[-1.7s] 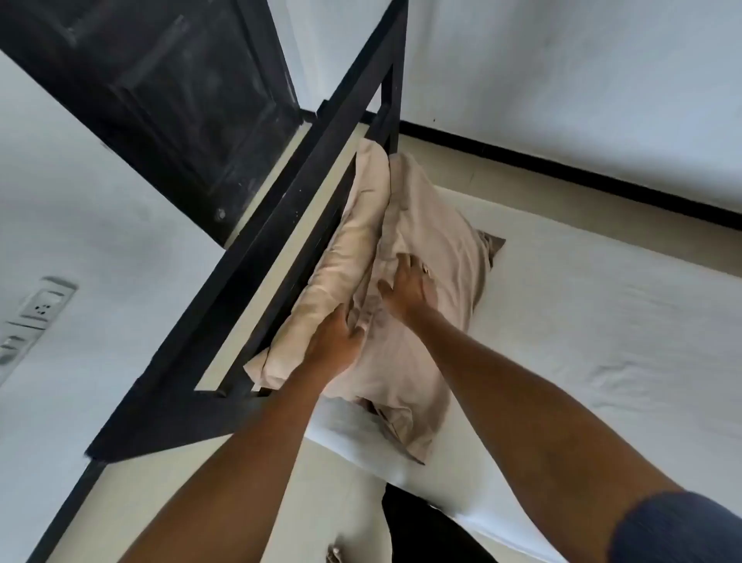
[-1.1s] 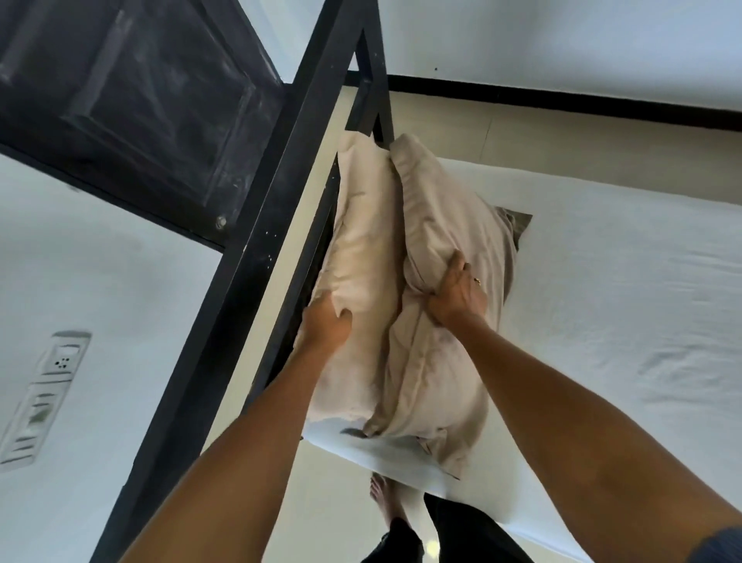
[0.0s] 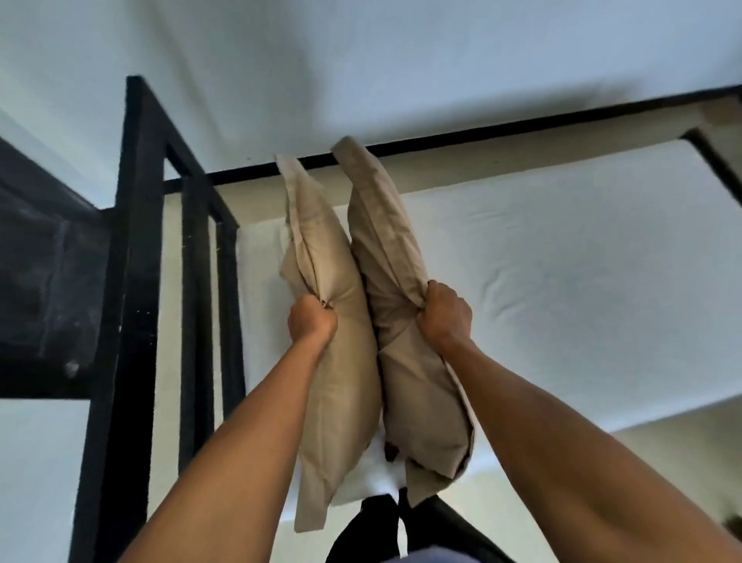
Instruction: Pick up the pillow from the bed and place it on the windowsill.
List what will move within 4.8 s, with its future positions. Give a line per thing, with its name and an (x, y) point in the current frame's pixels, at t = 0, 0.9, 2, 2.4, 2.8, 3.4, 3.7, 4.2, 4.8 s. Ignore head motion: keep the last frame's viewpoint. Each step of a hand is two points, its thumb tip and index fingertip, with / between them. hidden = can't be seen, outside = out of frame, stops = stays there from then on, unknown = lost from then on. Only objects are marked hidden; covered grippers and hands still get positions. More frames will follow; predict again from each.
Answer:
beige pillow: (334, 337) outside outside outside outside outside outside outside outside
beige pillow: (403, 325) outside outside outside outside outside outside outside outside
left hand: (330, 302)/(322, 314) outside outside outside outside outside outside outside outside
right hand: (428, 309)/(429, 302) outside outside outside outside outside outside outside outside

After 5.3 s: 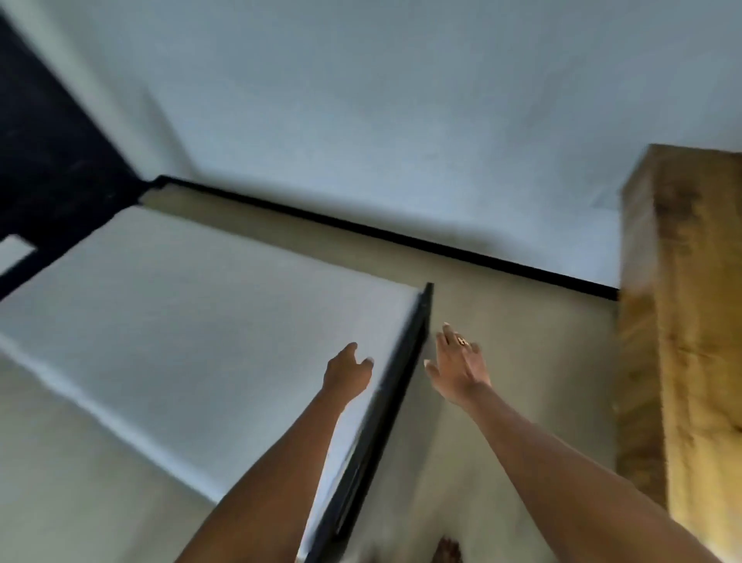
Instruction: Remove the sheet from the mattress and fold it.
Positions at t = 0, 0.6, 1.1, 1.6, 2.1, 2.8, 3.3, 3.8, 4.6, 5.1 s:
light grey bed sheet: (197, 337) (197, 337) (197, 337) (301, 392) (308, 397) (302, 393) (280, 388) (239, 340) stops
left hand: (369, 358)/(353, 346) (103, 468)/(101, 459) (169, 555)/(174, 556) (283, 524)/(276, 539) (277, 542)/(277, 545) (238, 513)/(245, 510) (242, 504)/(248, 500) (241, 463)/(248, 465) (393, 325)/(399, 327) (373, 295)/(374, 301)
right hand: (428, 361)/(437, 338) (171, 450)/(180, 421) (242, 522)/(254, 509) (303, 520)/(295, 505) (318, 493)/(313, 490) (293, 541)/(300, 498) (273, 363)/(279, 356) (299, 439)/(305, 421) (441, 316)/(442, 304) (420, 275)/(418, 274)

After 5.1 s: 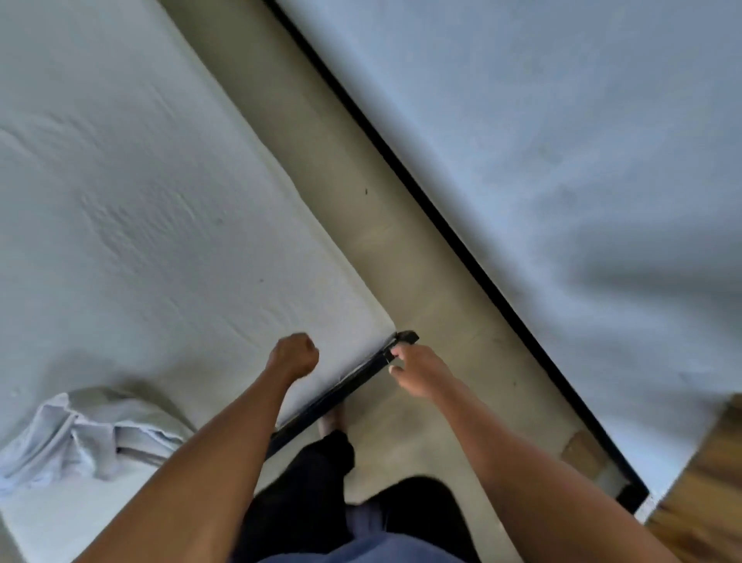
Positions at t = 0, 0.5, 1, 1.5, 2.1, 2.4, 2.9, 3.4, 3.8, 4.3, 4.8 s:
light grey bed sheet: (133, 232) (133, 232) (240, 322) (205, 293) (183, 292) (72, 245) stops
left hand: (313, 349)/(311, 351) (343, 333)/(333, 323) (355, 344)/(338, 328) (318, 335)/(311, 337) (324, 368)/(307, 366) (290, 340)/(271, 337) (310, 169)/(286, 171) (233, 9)/(212, 15) outside outside outside
right hand: (394, 369)/(396, 354) (388, 323)/(394, 317) (408, 327)/(392, 315) (301, 298)/(305, 290) (327, 309)/(336, 300) (305, 259)/(307, 248) (344, 124)/(338, 120) outside outside outside outside

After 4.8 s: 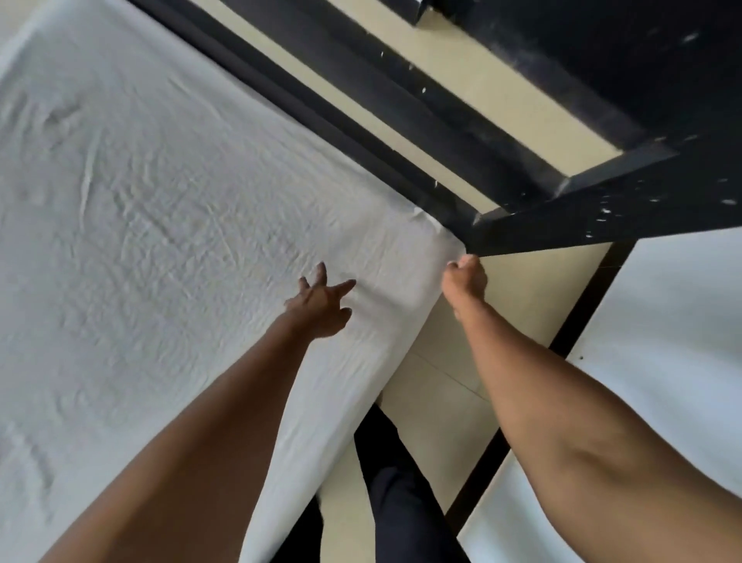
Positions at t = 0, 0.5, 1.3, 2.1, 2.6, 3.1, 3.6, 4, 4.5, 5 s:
light grey bed sheet: (151, 267) (192, 285) (18, 328) (33, 238) (27, 216) (30, 222) (26, 276) (12, 420) (33, 445) (4, 480)
left hand: (349, 311)/(353, 277) (355, 316)/(355, 283) (142, 279)/(135, 263) (143, 188)/(42, 136) (145, 188)/(56, 145) (146, 185)/(48, 146) (145, 197)/(57, 154) (144, 390)/(153, 363) (179, 409)/(190, 408) (178, 437)/(191, 437)
right hand: (453, 266)/(457, 267) (462, 259)/(461, 264) (220, 259)/(220, 255) (57, 14)/outside (70, 11)/(70, 12) (26, 34)/outside (106, 113)/(109, 106) (161, 362)/(153, 366) (252, 335)/(282, 287) (165, 406)/(158, 394)

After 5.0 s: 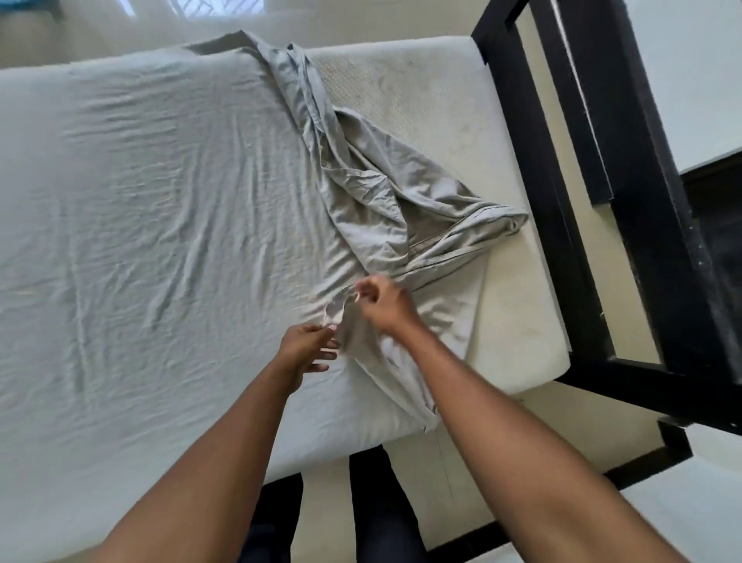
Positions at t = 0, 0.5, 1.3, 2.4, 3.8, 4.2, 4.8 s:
light grey bed sheet: (185, 255) (223, 287) outside outside outside outside outside
left hand: (336, 330)/(334, 337) (351, 320)/(338, 327) outside outside outside outside outside
right hand: (360, 303)/(354, 291) (387, 241)/(388, 237) outside outside outside outside outside

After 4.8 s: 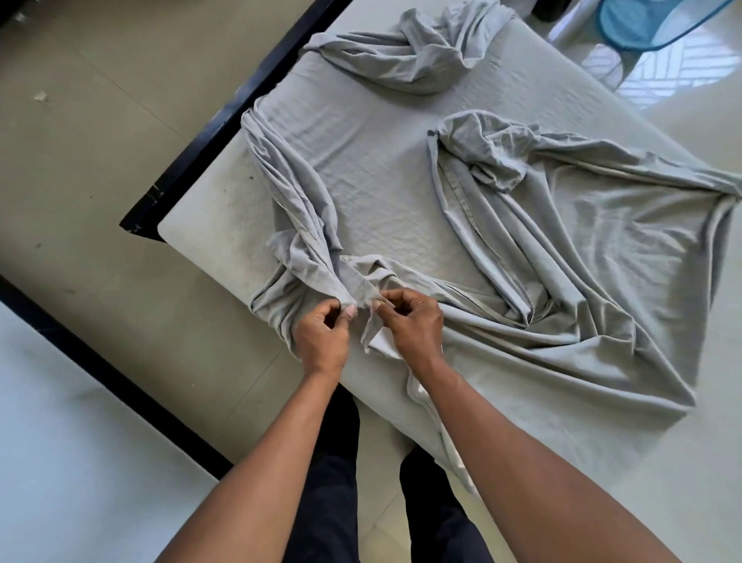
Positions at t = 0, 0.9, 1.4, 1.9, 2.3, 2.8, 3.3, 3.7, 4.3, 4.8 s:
light grey bed sheet: (458, 261) (507, 246) (441, 175) (427, 188) (417, 185) (433, 165) (432, 186) (448, 181) (459, 197) (477, 196)
left hand: (356, 307)/(352, 310) (382, 230)/(384, 240) (361, 146)/(356, 151) (345, 182)/(344, 179) (342, 178)/(343, 179) (381, 143)/(384, 145) (391, 182)/(393, 190) (406, 172)/(407, 174) (434, 184)/(431, 189) (439, 181)/(437, 184)
right hand: (376, 303)/(379, 300) (470, 242)/(462, 246) (464, 102)/(466, 98) (422, 146)/(426, 150) (429, 69)/(455, 56) (501, 121)/(500, 116) (450, 83)/(448, 65) (563, 114)/(553, 111) (504, 163)/(507, 177) (583, 206)/(579, 207)

